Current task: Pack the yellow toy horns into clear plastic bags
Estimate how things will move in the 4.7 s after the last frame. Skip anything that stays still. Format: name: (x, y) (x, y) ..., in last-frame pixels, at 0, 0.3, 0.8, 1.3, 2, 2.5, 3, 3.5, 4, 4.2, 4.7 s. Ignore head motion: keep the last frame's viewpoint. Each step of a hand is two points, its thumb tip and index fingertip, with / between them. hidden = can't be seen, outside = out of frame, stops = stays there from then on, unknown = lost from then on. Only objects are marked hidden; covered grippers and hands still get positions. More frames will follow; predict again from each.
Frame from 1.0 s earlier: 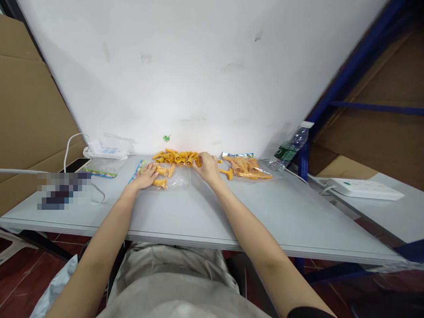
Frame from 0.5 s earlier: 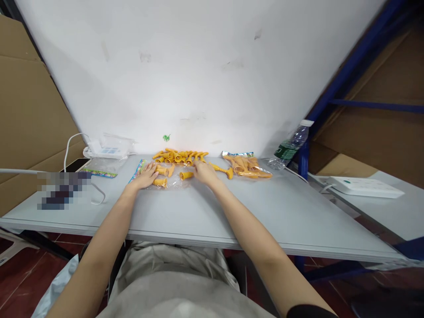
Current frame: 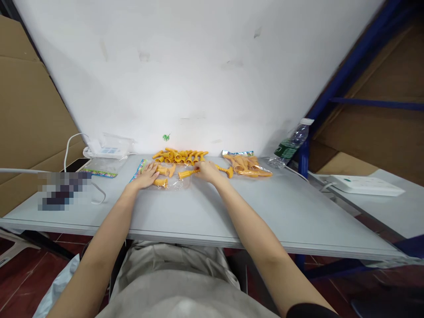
yellow toy horn: (189, 173) (180, 174) (173, 175) hidden hidden hidden hidden hidden hidden hidden hidden
yellow toy horn: (222, 170) (222, 170) (222, 170) (222, 170) (222, 170) (218, 168) (215, 169) (205, 168) (183, 177) (181, 176) (180, 176)
right hand: (198, 173)/(195, 172) (191, 177)/(187, 174) (182, 179)/(179, 178) unknown

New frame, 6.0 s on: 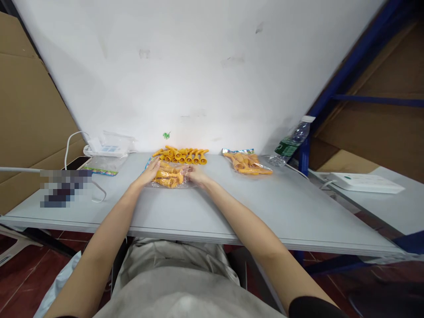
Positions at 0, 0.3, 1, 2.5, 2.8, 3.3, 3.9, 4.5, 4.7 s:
clear plastic bag with colorful header: (168, 175) (169, 175) (167, 175) (183, 186) (183, 186) stops
right hand: (179, 174)/(182, 170) (178, 174)/(182, 169) (179, 172)/(182, 177) (202, 167)/(202, 168) (201, 166)/(201, 166) (196, 163)/(198, 164) (192, 166)/(193, 165) stops

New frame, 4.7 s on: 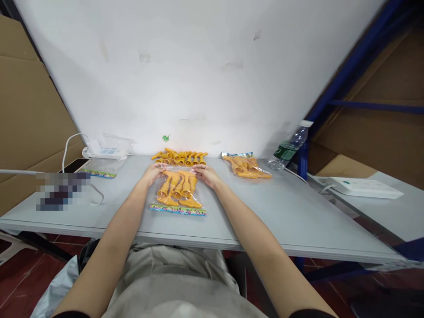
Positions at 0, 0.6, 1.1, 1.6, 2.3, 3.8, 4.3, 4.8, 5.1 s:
clear plastic bag with colorful header: (178, 190) (177, 187) (176, 188) (176, 189) (178, 190) (250, 162) stops
left hand: (168, 168)/(166, 166) (163, 170)/(162, 169) (165, 169)/(164, 168) (166, 168)/(168, 166) (173, 166)/(172, 159) (150, 165)/(150, 160) stops
right hand: (193, 170)/(193, 167) (195, 171)/(194, 173) (197, 172)/(194, 173) (194, 168)/(197, 174) (185, 175)/(185, 171) (252, 159)/(259, 157) (232, 160)/(241, 150) (236, 167)/(232, 157) (235, 167)/(231, 156)

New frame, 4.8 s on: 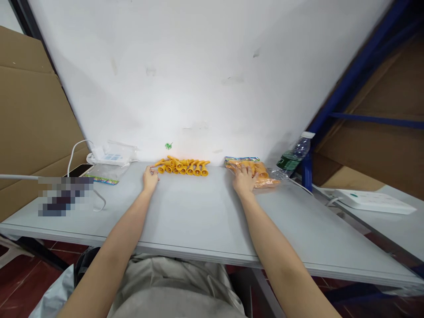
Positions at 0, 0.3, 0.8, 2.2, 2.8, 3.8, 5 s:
clear plastic bag with colorful header: (108, 172) (108, 172) (108, 172) (108, 172) (106, 172) (156, 172) (150, 172)
pile of yellow toy horns: (183, 166) (183, 166) (183, 166) (200, 167) (200, 169) (203, 168) (206, 168)
left hand: (154, 172)/(156, 167) (155, 173)/(156, 167) (152, 170)/(152, 164) (177, 160)/(175, 158) (125, 175)/(120, 168) (145, 181)/(154, 181) (170, 176)/(164, 174)
right hand: (238, 176)/(234, 166) (238, 176)/(234, 165) (223, 172)/(219, 165) (218, 175)/(218, 165) (191, 170)/(190, 159) (182, 172)/(181, 169) (195, 164)/(196, 159)

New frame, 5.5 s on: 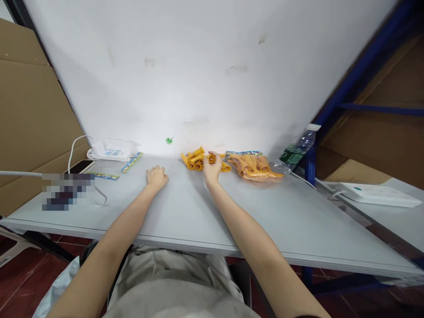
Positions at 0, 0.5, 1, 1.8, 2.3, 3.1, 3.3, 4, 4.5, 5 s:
clear plastic bag with colorful header: (151, 166) (148, 166) (149, 167) (150, 168) (156, 170) (177, 177) (178, 178) (172, 175) (164, 173) (164, 174)
yellow toy horn: (211, 159) (178, 172) (177, 172) (177, 174) (174, 176) (173, 174) (170, 176) (164, 177) (157, 177) (159, 176)
right hand: (208, 158)/(207, 153) (184, 170)/(183, 168) (182, 172)/(181, 168) (180, 176)/(179, 171) (178, 180)/(175, 174) (178, 180)/(176, 174) (176, 181)/(176, 175) (172, 183)/(168, 176) (173, 177)/(168, 174) (187, 159)/(183, 155)

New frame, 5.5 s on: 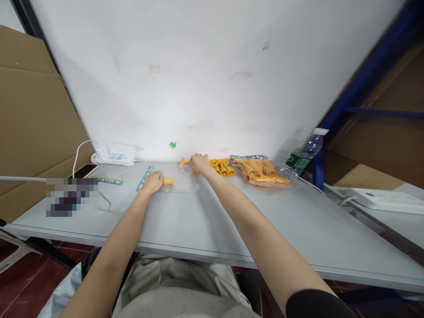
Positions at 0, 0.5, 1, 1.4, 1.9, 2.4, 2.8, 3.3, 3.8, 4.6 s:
clear plastic bag with colorful header: (168, 179) (166, 180) (166, 181) (171, 183) (176, 186) (178, 187) (178, 186) (173, 184) (168, 181) (163, 180)
yellow toy horn: (163, 181) (163, 181) (163, 181) (167, 186) (172, 191) (172, 190) (172, 190) (169, 188) (163, 185) (163, 185)
yellow toy horn: (191, 163) (206, 169) (191, 177) (188, 180) (183, 179) (180, 177) (176, 176) (175, 176) (166, 173) (166, 173)
left hand: (162, 176)/(163, 173) (161, 176)/(161, 172) (161, 176)/(161, 172) (166, 178)/(166, 173) (172, 174)/(174, 173) (162, 170)/(168, 171) (163, 170)/(169, 172) (168, 174)/(171, 172) (165, 176)/(166, 172) (159, 174)/(160, 170)
right hand: (193, 164)/(191, 162) (206, 170)/(208, 171) (194, 179)/(192, 174) (191, 183)/(188, 178) (187, 183)/(185, 181) (186, 183)/(188, 177) (186, 185)/(186, 185) (181, 191)/(177, 186) (191, 179)/(187, 179) (203, 163)/(202, 162)

